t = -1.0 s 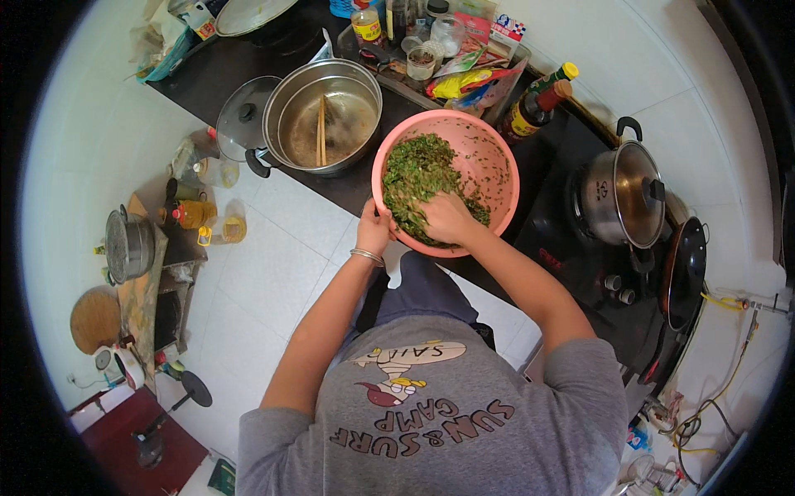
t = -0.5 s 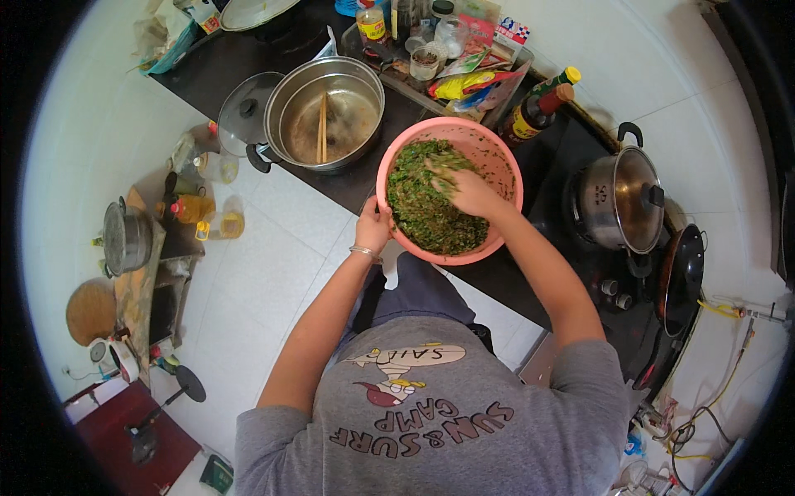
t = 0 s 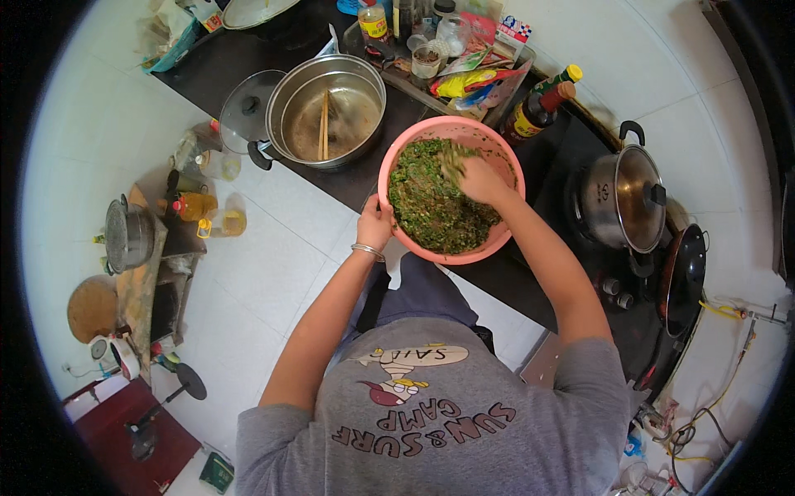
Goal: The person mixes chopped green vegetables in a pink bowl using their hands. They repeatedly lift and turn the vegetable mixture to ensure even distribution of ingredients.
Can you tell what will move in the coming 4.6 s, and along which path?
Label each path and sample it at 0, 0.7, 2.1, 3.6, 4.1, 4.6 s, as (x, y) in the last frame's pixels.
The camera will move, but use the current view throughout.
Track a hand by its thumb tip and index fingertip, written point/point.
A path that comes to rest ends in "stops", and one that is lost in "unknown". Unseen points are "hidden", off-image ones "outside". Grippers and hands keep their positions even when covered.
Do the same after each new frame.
left hand: (390, 204)/(389, 199) (392, 204)/(391, 200) (388, 202)/(394, 199) (402, 200)/(398, 195) (392, 227)/(393, 232) (399, 227)/(400, 233)
right hand: (449, 172)/(456, 174) (456, 228)/(458, 217) (419, 223)/(405, 206) (481, 240)/(455, 228) (486, 253)/(465, 256) (468, 227)/(456, 225)

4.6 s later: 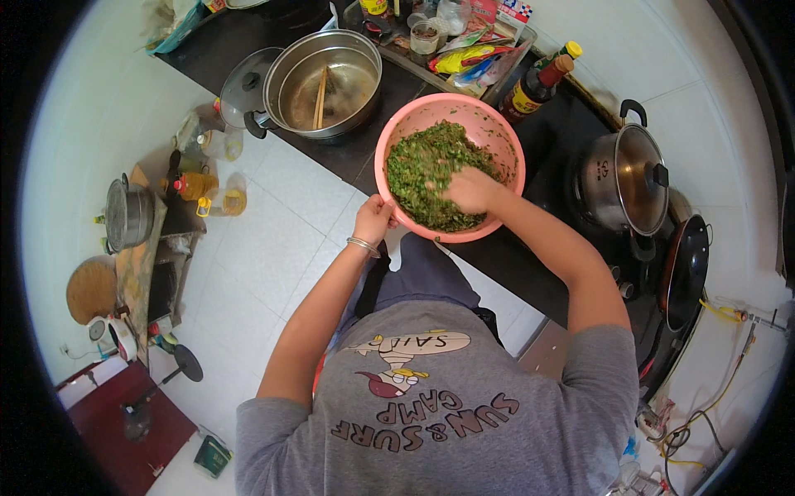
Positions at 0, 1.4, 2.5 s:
chopped green vegetable mixture: (439, 175) (446, 157) (447, 153)
left hand: (392, 200)/(393, 206) (398, 191)/(400, 199) (444, 214)/(442, 196)
right hand: (462, 201)/(450, 199) (444, 178)/(443, 178) (495, 171)/(489, 159)

